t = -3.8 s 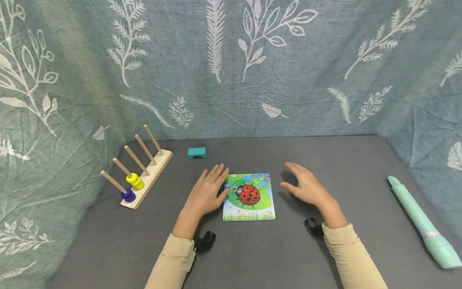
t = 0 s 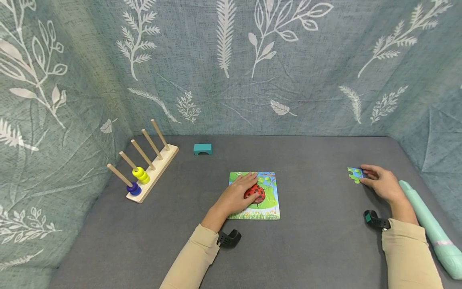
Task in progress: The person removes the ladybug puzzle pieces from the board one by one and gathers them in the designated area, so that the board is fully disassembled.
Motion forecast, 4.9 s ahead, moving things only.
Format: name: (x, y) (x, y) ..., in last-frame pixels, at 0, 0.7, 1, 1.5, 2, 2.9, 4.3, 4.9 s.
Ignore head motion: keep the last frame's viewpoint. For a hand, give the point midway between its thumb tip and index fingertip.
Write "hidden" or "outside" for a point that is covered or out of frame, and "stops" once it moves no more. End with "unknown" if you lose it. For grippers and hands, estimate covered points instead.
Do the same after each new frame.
blue, green and red edge puzzle piece: (253, 178) (253, 178) (253, 178) (253, 178) (253, 178) (251, 178) (266, 173) (308, 169)
left hand: (249, 185) (249, 186) (244, 184) (237, 184) unknown
right hand: (346, 172) (317, 168) (290, 171) (253, 174) (245, 180) (244, 180) (260, 172) (300, 169)

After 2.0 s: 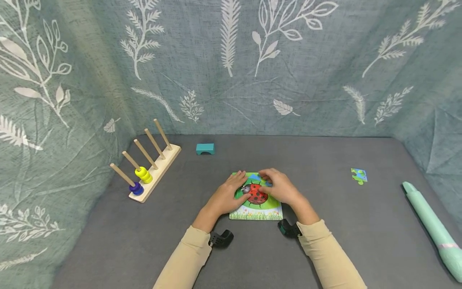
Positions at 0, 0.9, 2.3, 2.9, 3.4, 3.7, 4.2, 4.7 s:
blue, green and red edge puzzle piece: (255, 180) (254, 178) (270, 172) (312, 169) (326, 169) stops
right hand: (248, 180) (247, 179) (263, 171) (304, 168) (318, 169) (319, 170) (319, 170) (306, 167)

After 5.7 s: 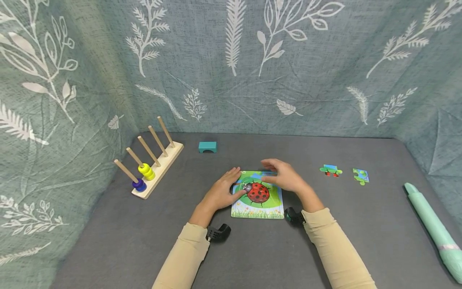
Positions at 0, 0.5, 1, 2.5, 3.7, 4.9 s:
green corner puzzle piece: (243, 178) (243, 178) (244, 178) (245, 177) (307, 167) (307, 168)
right hand: (252, 169) (240, 174) (238, 175) (241, 175) (299, 165) (284, 169)

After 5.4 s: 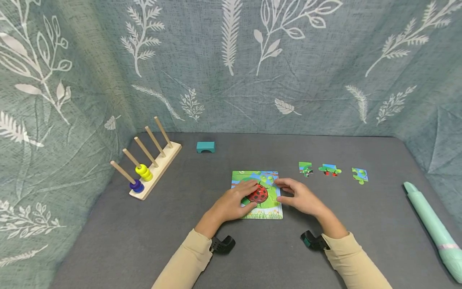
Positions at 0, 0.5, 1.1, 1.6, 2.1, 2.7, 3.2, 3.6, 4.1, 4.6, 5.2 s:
red and lime green puzzle piece: (270, 193) (270, 193) (271, 194) (271, 191) (295, 184) (347, 187) (362, 191) stops
right hand: (265, 188) (262, 192) (262, 192) (263, 189) (288, 182) (338, 185) (353, 190) (352, 192) (350, 185) (317, 183) (259, 187)

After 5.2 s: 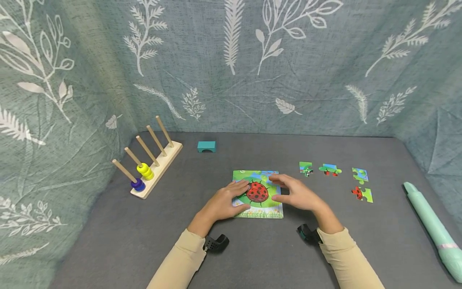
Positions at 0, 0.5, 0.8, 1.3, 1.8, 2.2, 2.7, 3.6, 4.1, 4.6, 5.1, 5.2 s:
red black-spotted puzzle piece: (257, 193) (257, 193) (257, 193) (256, 192) (257, 190) (259, 187) (291, 184) (335, 186) stops
right hand: (260, 186) (250, 189) (249, 191) (249, 192) (249, 190) (253, 185) (283, 182) (324, 185) (324, 186) (316, 182) (276, 183) (266, 184)

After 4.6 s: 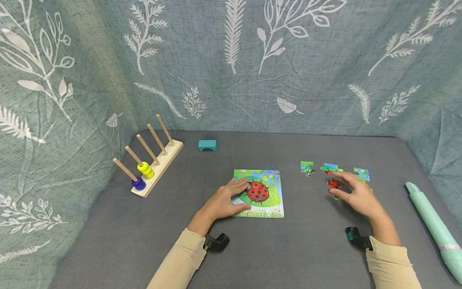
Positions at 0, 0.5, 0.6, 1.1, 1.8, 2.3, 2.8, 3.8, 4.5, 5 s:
green ladybug-face puzzle piece: hidden (242, 192) (242, 192) (242, 192) (242, 192) (243, 191) (243, 189) (309, 184) stops
left hand: (240, 193) (231, 190) (231, 190) unknown
right hand: (316, 181) (276, 182) (267, 183) (239, 186) (237, 190) (237, 190) (238, 188) (300, 183) (297, 182) (275, 195)

